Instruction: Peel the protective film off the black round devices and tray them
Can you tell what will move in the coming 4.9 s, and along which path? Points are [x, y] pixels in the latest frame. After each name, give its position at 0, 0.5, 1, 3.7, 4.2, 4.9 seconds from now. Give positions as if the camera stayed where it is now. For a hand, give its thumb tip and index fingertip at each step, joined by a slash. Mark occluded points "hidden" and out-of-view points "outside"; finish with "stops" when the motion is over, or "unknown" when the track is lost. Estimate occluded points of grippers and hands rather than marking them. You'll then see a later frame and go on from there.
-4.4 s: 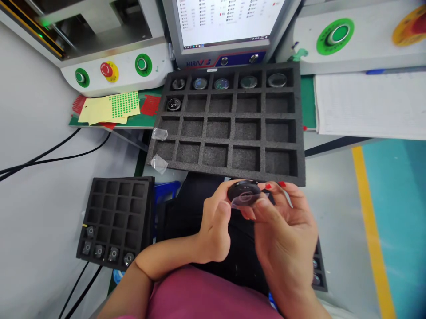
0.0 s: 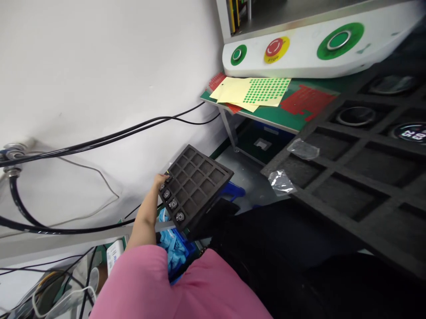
black round device: [166, 178] [244, 176] [403, 284] hidden hidden outside
clear protective film: hidden [248, 177] [393, 285] hidden hidden hidden
left hand: [169, 171]/[167, 172] [248, 173]/[247, 172] [420, 312]/outside [178, 204]/[175, 201] [177, 189]/[174, 188] unknown

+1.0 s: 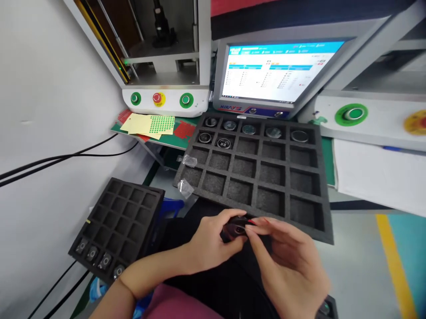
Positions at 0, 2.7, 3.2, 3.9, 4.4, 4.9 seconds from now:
black round device: [236, 228] hidden hidden [242, 150] stops
black round device: [105, 261] [100, 271] [96, 259] [293, 247] [287, 243] [244, 222]
clear protective film: [238, 230] hidden hidden [326, 197] stops
clear protective film: hidden hidden hidden [270, 245] [264, 245] [327, 168]
small red sticker: [252, 222] hidden hidden [304, 227] [285, 226] [283, 234]
small red sticker: hidden hidden hidden [332, 251] [314, 241] [343, 154]
left hand: [245, 238]/[246, 214] [111, 264]/[106, 262] [104, 244]/[100, 245] [277, 250]/[278, 242] [270, 232]/[278, 242] [238, 205]/[253, 219]

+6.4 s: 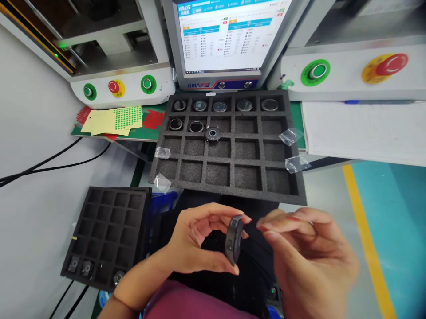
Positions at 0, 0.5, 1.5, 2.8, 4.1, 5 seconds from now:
black round device: [234, 239] [244, 253] [257, 253] [253, 256] [274, 248] [268, 233]
small red sticker: [262, 229] [263, 231] hidden hidden hidden [274, 231]
small red sticker: hidden [269, 217] [292, 247] [268, 230] [307, 240] [294, 225]
left hand: [248, 289]/[244, 214] [259, 304]/[256, 224] [258, 272]/[269, 228] [253, 268]/[268, 234] [283, 265]/[279, 247] [272, 247]/[272, 236]
right hand: [263, 229]/[292, 220] [262, 228]/[313, 221] [262, 251]/[286, 250] [257, 267]/[267, 232] [283, 242]/[303, 242] [274, 230]/[296, 220]

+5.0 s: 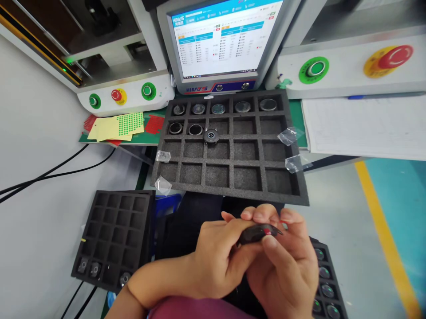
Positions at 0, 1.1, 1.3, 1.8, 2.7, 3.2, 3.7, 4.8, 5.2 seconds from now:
black round device: [211, 136] [211, 136] [211, 136] [211, 136] [211, 136] [211, 136] [211, 136] [224, 198] [236, 228]
black round device: [261, 234] [255, 235] [255, 232] [251, 253] [243, 245] [243, 231] [184, 131] [189, 129] [189, 129]
small red sticker: [267, 231] [259, 229] [258, 229] [241, 230] hidden hidden hidden [192, 125] [192, 125]
small red sticker: [285, 225] [277, 216] [276, 219] [274, 228] [272, 226] [273, 214] hidden hidden [264, 218]
left hand: [264, 248]/[267, 236] [258, 245]/[273, 226] [262, 246]/[272, 237] [243, 260]/[261, 267] [239, 224]/[262, 268] [235, 212]/[253, 240] [187, 128]/[186, 126] [237, 199]/[243, 196] [242, 230]/[266, 220]
right hand: [266, 231]/[286, 221] [266, 235]/[280, 217] [257, 231]/[279, 222] [237, 254]/[283, 230] [248, 277]/[279, 227] [243, 259]/[280, 214] [312, 222]/[317, 229] [292, 209]/[289, 214] [261, 219]/[265, 224]

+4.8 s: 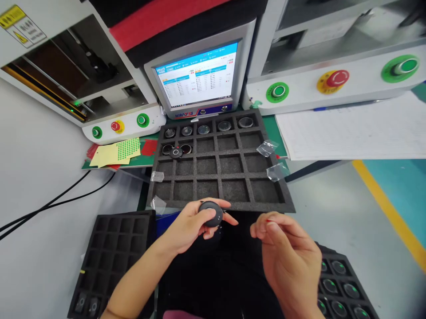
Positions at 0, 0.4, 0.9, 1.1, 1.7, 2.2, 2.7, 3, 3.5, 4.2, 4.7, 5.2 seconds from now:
black round device: [210, 214] [215, 241] [217, 254] [218, 255] [227, 230] [241, 252] [241, 250] [241, 251] [233, 226] [245, 241] [248, 247] [249, 250]
small red sticker: hidden [245, 230] [248, 235] [249, 237] [255, 244] [252, 257] [250, 258] [248, 258] [231, 214] [248, 238] hidden hidden
left hand: [221, 213]/[228, 210] [221, 243]/[240, 231] [228, 265]/[243, 236] [229, 268]/[245, 237] [232, 251]/[235, 209] [250, 283]/[254, 220] [247, 279]/[256, 223] [243, 274]/[252, 223] [227, 228]/[246, 220] [243, 253]/[256, 239] [245, 258]/[258, 230] [247, 259]/[261, 235]
right hand: [265, 219]/[265, 224] [243, 231]/[245, 236] [245, 236]/[251, 242] [247, 238]/[252, 243] [252, 238]/[252, 252] [250, 252]/[254, 268] [246, 252]/[251, 266] [246, 252]/[260, 269] [263, 228]/[264, 217] [248, 237]/[244, 231] [249, 241]/[253, 243] [260, 246]/[254, 243]

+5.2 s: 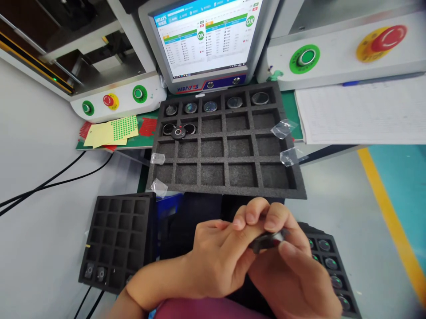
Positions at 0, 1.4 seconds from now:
black round device: [266, 241] [251, 248]
left hand: [259, 247]/[275, 222] [246, 230]/[258, 243]
right hand: [286, 239]/[276, 235] [260, 277]/[292, 246]

